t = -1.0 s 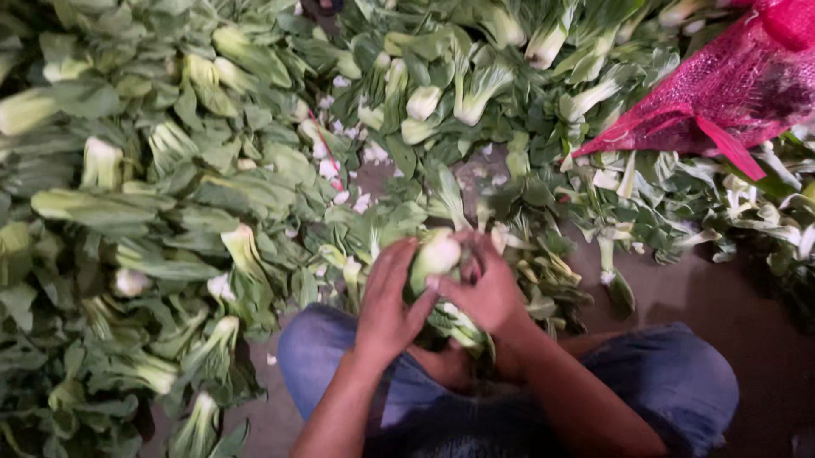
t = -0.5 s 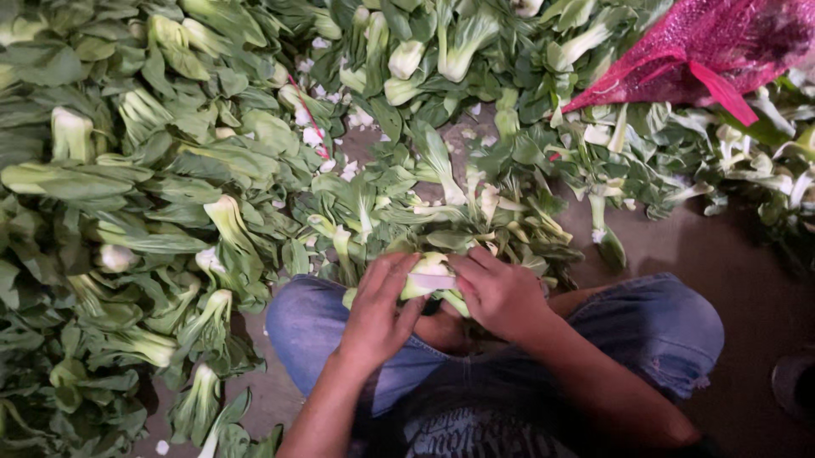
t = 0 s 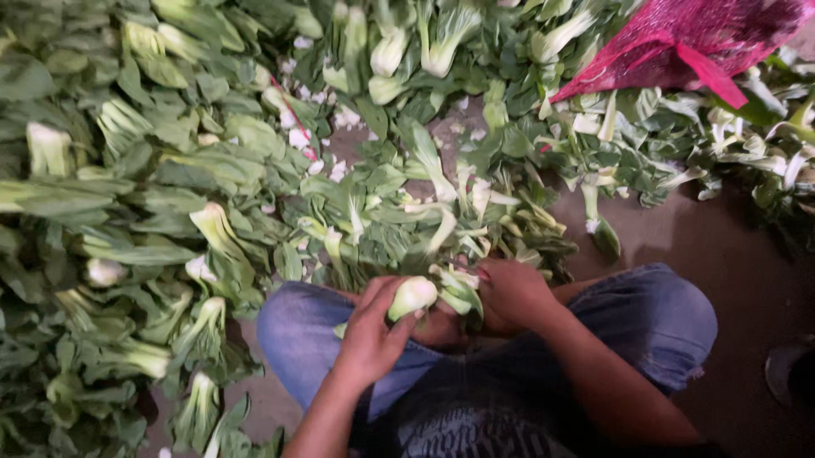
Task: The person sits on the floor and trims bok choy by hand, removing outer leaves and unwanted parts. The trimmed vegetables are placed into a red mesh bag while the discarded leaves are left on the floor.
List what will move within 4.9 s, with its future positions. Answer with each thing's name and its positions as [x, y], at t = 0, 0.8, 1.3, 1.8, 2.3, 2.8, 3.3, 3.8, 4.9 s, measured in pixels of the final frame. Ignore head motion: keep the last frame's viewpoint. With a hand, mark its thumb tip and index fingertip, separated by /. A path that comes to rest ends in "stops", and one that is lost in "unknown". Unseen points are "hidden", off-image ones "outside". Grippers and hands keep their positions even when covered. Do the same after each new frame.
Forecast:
bok choy with pale stem and long leaves: [410, 300] [357, 318] [368, 314] hidden hidden hidden hidden hidden hidden
bok choy with round pale base: hidden hidden hidden hidden [437, 259] [420, 277] [433, 290] [426, 287] hidden
small red-handled knife: [471, 277] hidden hidden hidden hidden [446, 288] [460, 284] [501, 246] [573, 179]
left hand: [416, 315]/[409, 281] [312, 308]/[330, 294] [320, 315]/[347, 293] outside [452, 283]/[430, 215] [433, 301]/[407, 252] [440, 316]/[423, 266] [444, 306]/[415, 261] [310, 167]/[307, 157]
right hand: [476, 282]/[477, 276] [427, 163]/[422, 140] [412, 195]/[416, 152] [468, 150]/[475, 88] [457, 284]/[445, 220] [465, 286]/[453, 254] [472, 288]/[463, 258] [485, 267]/[470, 241] [539, 192]/[548, 185]

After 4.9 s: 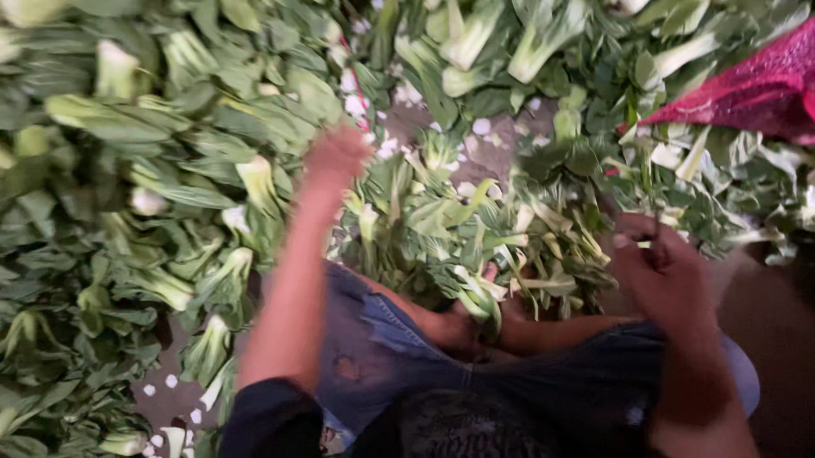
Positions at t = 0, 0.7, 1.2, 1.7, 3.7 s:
small red-handled knife: [657, 237] [636, 288] [593, 292] [592, 285] hidden
small leafy bok choy: hidden hidden hidden [432, 274] [432, 256]
left hand: [360, 153]/[359, 140] [419, 182]/[412, 177] [415, 264]/[398, 244] [416, 271]/[414, 259] [441, 257]/[424, 231]
right hand: [612, 240]/[624, 234] [617, 291]/[625, 265] [587, 302]/[592, 263] [589, 296]/[593, 264] [523, 262]/[517, 239]

